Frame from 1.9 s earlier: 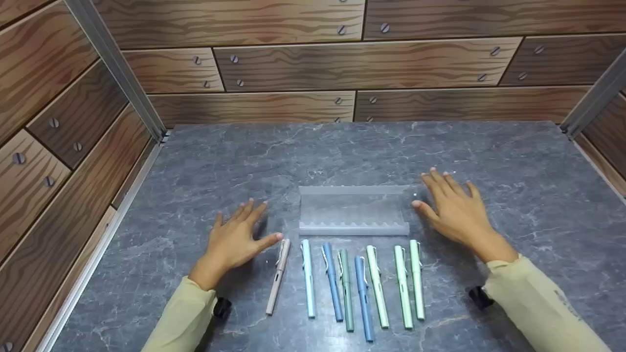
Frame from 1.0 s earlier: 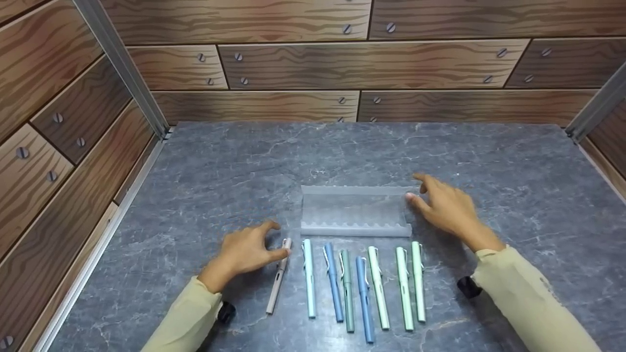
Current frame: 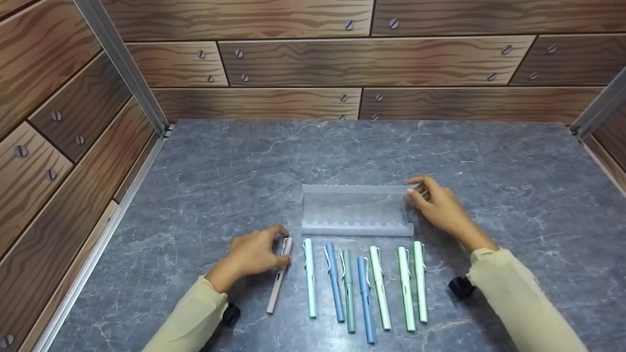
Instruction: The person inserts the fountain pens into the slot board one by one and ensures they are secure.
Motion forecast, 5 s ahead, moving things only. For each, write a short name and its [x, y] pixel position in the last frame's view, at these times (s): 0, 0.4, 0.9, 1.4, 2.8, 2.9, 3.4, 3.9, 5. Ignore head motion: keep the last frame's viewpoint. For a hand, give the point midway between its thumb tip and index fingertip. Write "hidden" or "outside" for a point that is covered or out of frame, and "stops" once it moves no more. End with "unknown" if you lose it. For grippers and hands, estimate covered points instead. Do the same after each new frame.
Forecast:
pale pink fountain pen: [280, 276] [280, 275] [279, 278] [279, 277] [276, 252] [278, 248] [289, 229] [294, 214] [306, 193]
left hand: [300, 250] [302, 252] [301, 253] [300, 253] [299, 228] [301, 224] [307, 205] [310, 190] [315, 170]

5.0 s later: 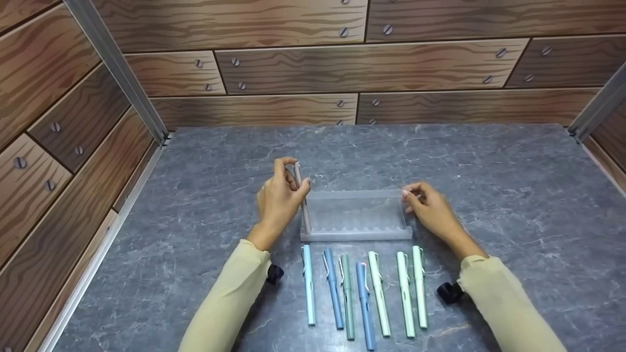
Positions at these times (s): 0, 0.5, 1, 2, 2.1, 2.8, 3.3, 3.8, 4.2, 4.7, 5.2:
left hand: [311, 176] [312, 176] [315, 179] [320, 186] [320, 186] [317, 193] [317, 210] [317, 234] [319, 249] [319, 256] [320, 257]

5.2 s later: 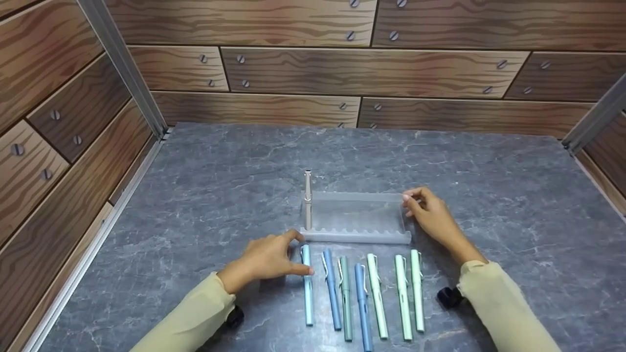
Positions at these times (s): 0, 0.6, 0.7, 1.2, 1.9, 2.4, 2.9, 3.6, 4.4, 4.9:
light blue fountain pen: [307, 286] [307, 286] [308, 285] [310, 285] [307, 285] [305, 281] [308, 275] [313, 258] [322, 227] [319, 211]
left hand: [319, 258] [322, 262] [322, 262] [326, 262] [326, 262] [326, 258] [330, 250] [334, 231] [339, 202] [335, 188]

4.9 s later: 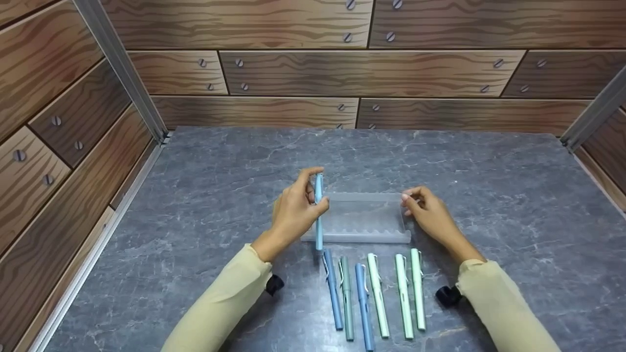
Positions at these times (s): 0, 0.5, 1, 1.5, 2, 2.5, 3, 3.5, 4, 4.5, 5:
left hand: [335, 188] [334, 180] [332, 179] [333, 182] [334, 185] [335, 190] [333, 191] [332, 190] [333, 189] [334, 197] [340, 213]

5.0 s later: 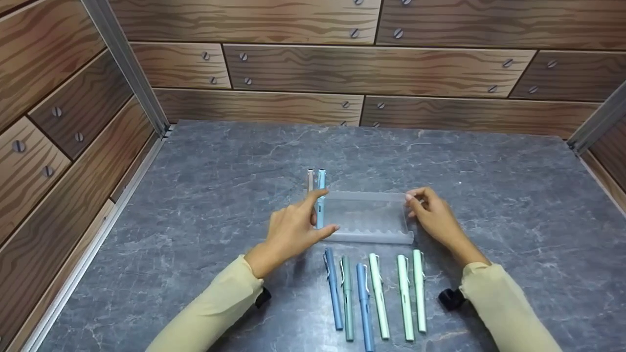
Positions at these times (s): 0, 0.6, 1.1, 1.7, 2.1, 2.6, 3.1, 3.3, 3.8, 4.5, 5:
dark blue fountain pen: [334, 289] [334, 289] [334, 289] [334, 289] [334, 289] [333, 289] [334, 289] [333, 289] [333, 288] [331, 287] [325, 280]
left hand: [342, 212] [344, 233] [343, 247] [341, 259] [340, 263] [339, 265] [338, 266] [338, 267] [338, 265] [336, 262] [333, 257]

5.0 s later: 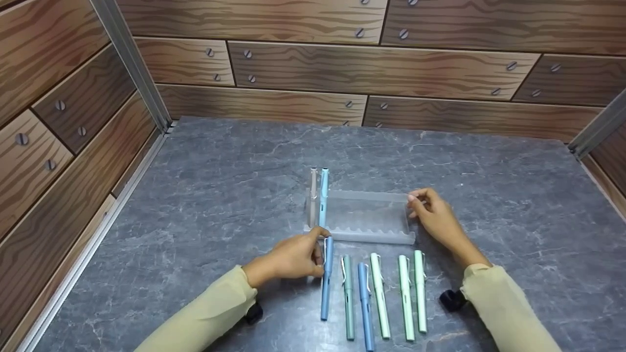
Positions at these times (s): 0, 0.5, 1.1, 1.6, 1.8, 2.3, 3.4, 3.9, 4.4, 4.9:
dark blue fountain pen: [327, 279] [323, 278] [324, 281] [325, 286] [325, 287] [325, 282] [327, 260] [329, 244] [329, 225] [330, 213]
left hand: [335, 256] [334, 256] [334, 258] [336, 264] [336, 264] [336, 260] [336, 239] [338, 225] [338, 209] [338, 197]

